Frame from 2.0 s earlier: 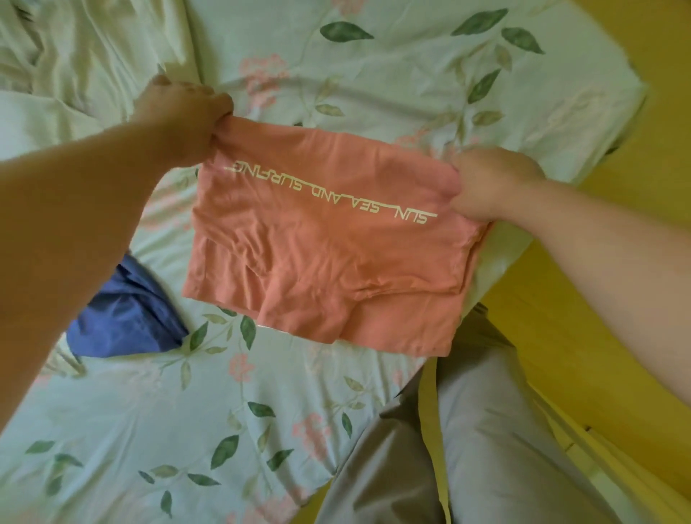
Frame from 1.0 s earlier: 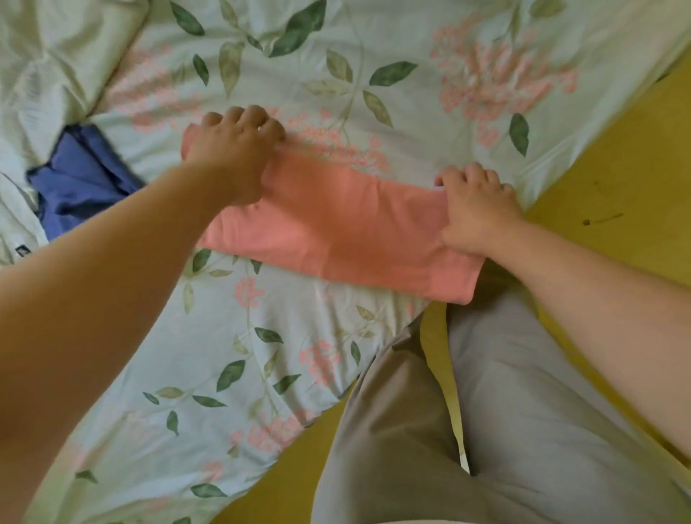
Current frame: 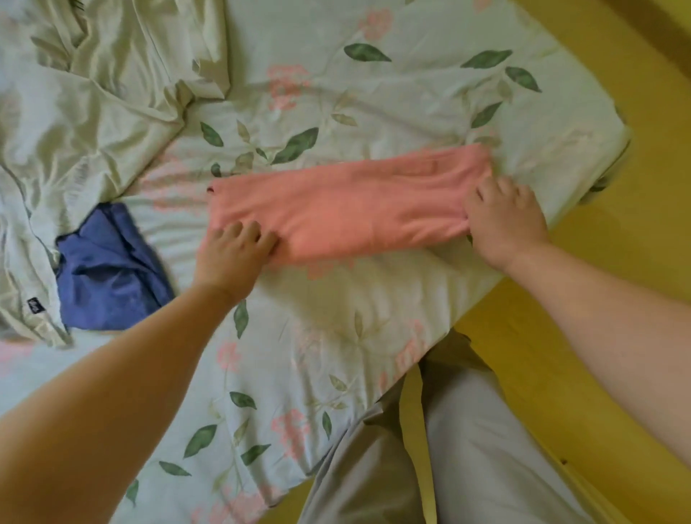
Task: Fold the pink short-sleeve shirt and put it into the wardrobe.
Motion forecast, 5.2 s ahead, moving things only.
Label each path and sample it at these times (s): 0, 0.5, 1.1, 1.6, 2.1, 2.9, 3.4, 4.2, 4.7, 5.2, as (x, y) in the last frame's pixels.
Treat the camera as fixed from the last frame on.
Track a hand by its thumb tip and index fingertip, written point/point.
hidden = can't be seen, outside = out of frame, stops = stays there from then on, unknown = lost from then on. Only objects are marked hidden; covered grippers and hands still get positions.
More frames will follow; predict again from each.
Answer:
pink short-sleeve shirt: (348, 208) (357, 219) (445, 209) (413, 206) (350, 217) (343, 231) (467, 229) hidden hidden hidden
left hand: (243, 263)/(261, 240) (382, 188)/(363, 161) (423, 180)/(417, 166) (419, 207)/(433, 214) (265, 218)/(303, 227) (329, 225)/(313, 238) (495, 152)/(431, 100) unknown
right hand: (486, 216)/(479, 203) (462, 175)/(483, 187) (543, 149)/(548, 169) (442, 176)/(447, 165) (282, 229)/(288, 229) (365, 219)/(404, 197) (495, 328)/(518, 304) unknown

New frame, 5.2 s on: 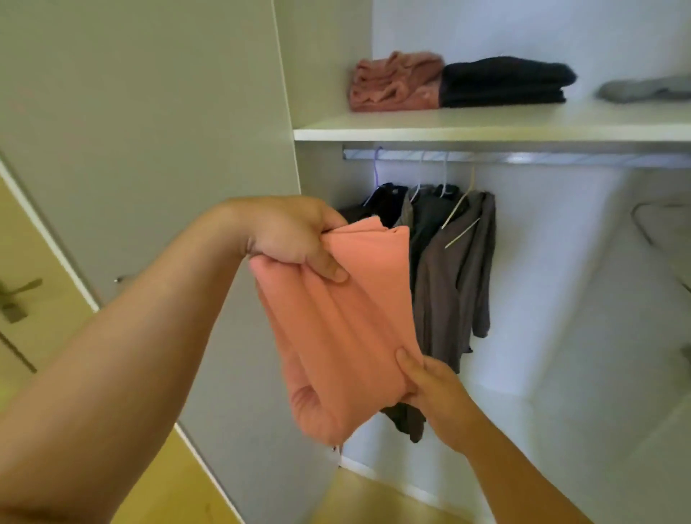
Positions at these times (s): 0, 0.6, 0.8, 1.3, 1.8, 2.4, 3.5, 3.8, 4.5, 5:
pink short-sleeve shirt: (343, 324) (506, 267) (593, 237) outside outside outside outside outside outside outside
left hand: (343, 283)/(347, 262) (527, 225)/(534, 199) (615, 177)/(604, 151) outside outside outside (656, 83)/outside outside outside outside
right hand: (395, 357)/(383, 361) (542, 273)/(554, 223) (642, 216)/(640, 184) outside outside outside outside outside outside outside

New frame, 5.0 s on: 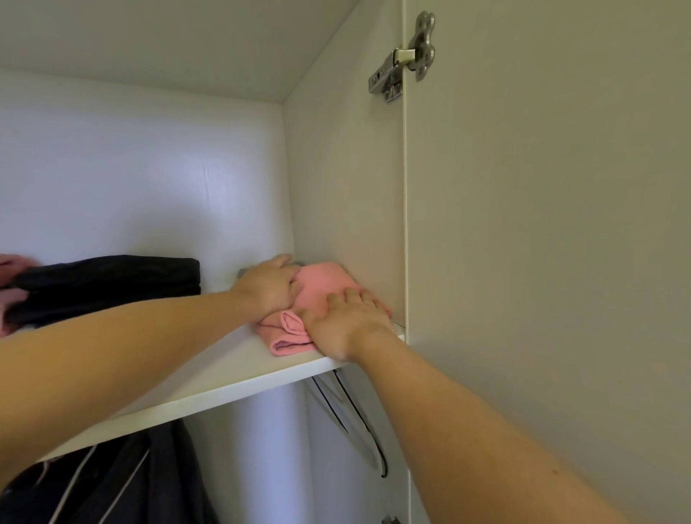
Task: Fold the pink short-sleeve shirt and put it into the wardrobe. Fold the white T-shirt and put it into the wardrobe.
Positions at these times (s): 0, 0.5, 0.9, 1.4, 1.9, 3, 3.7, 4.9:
pink short-sleeve shirt: (315, 300) (307, 297) (298, 303) hidden hidden hidden hidden hidden
left hand: (302, 282)/(300, 265) (299, 316)/(287, 300) (294, 320)/(291, 323) outside unknown
right hand: (306, 308)/(335, 295) (337, 315)/(344, 302) (354, 284)/(346, 297) unknown

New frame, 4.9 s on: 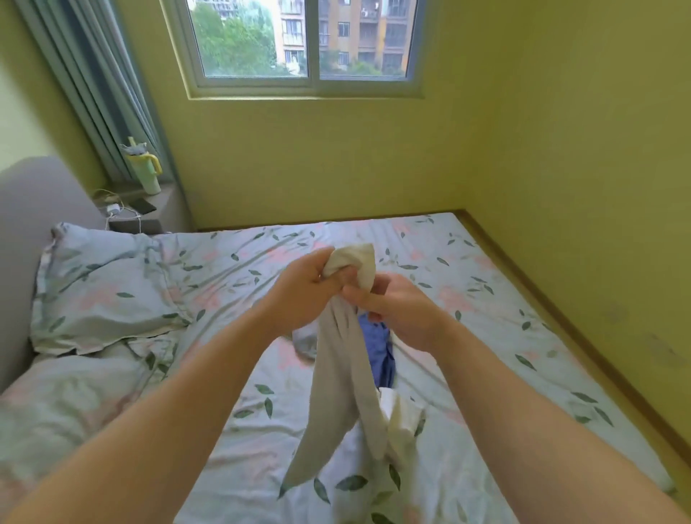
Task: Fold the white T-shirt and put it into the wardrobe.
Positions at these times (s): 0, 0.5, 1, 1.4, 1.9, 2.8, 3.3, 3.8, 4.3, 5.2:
white T-shirt: (345, 378) (297, 350) (302, 350) (304, 311) (305, 327) (283, 345) (286, 370) (280, 432) (266, 347) (281, 381)
left hand: (351, 270)/(348, 277) (314, 206)/(298, 206) (226, 137)/(230, 166) (144, 112)/(159, 123) (153, 118)/(166, 126) (148, 224)/(141, 233) (129, 256)/(110, 245) (57, 393)/(75, 386) (94, 229)/(96, 236) (143, 479)/(148, 472)
right hand: (344, 291)/(337, 288) (331, 221)/(326, 228) (331, 319)/(332, 318) (356, 259)/(364, 276) (388, 279)/(412, 285) (431, 316)/(443, 297) (424, 339)/(445, 321) (452, 380)/(476, 356) (417, 216)/(405, 220) (409, 417)/(403, 421)

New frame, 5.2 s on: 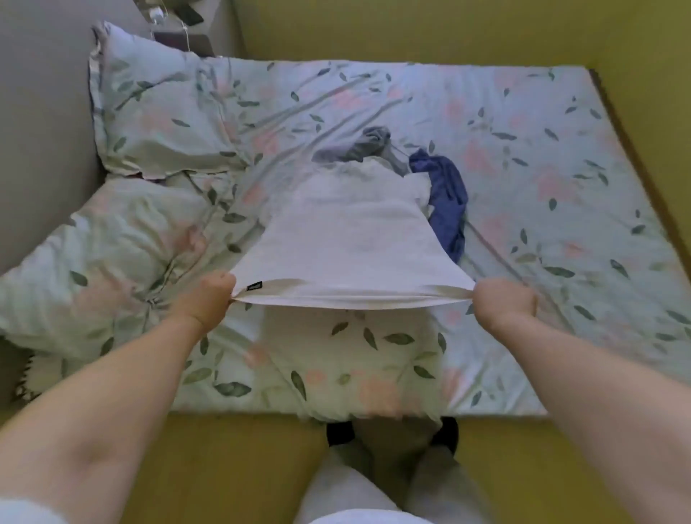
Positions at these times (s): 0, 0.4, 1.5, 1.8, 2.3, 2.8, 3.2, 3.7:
white T-shirt: (351, 238) (349, 289) (351, 304) (351, 292) (369, 297) (380, 287) (383, 287) (367, 299)
left hand: (216, 301)/(220, 296) (245, 394)/(255, 390) (258, 418)/(264, 417) (337, 336)/(337, 341) (417, 213)/(420, 207) (445, 200)/(446, 203) (455, 208)/(461, 209) (397, 213)/(390, 205)
right hand: (495, 301)/(484, 304) (446, 387)/(446, 387) (441, 408)/(445, 404) (434, 347)/(439, 342) (429, 234)/(430, 240) (448, 245)/(448, 244) (457, 261)/(450, 261) (417, 266)/(418, 265)

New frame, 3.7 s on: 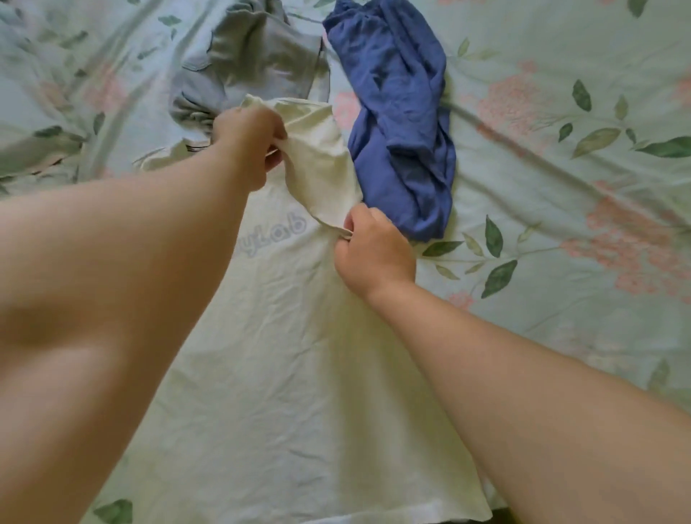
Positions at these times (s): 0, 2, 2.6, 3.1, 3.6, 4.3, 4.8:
white T-shirt: (286, 313) (263, 322) (251, 308) (233, 310) (239, 311) (227, 309) (266, 302)
left hand: (283, 132)/(271, 120) (70, 264)/(82, 270) (98, 273)/(103, 267) (71, 280)/(72, 274) (70, 281)/(71, 283) (129, 289)/(123, 288) (178, 299)/(179, 294)
right hand: (348, 233)/(349, 229) (162, 264)/(170, 243) (98, 211)/(109, 212) (59, 198)/(42, 212) (94, 254)/(92, 231) (133, 201)/(124, 200) (222, 226)/(222, 213)

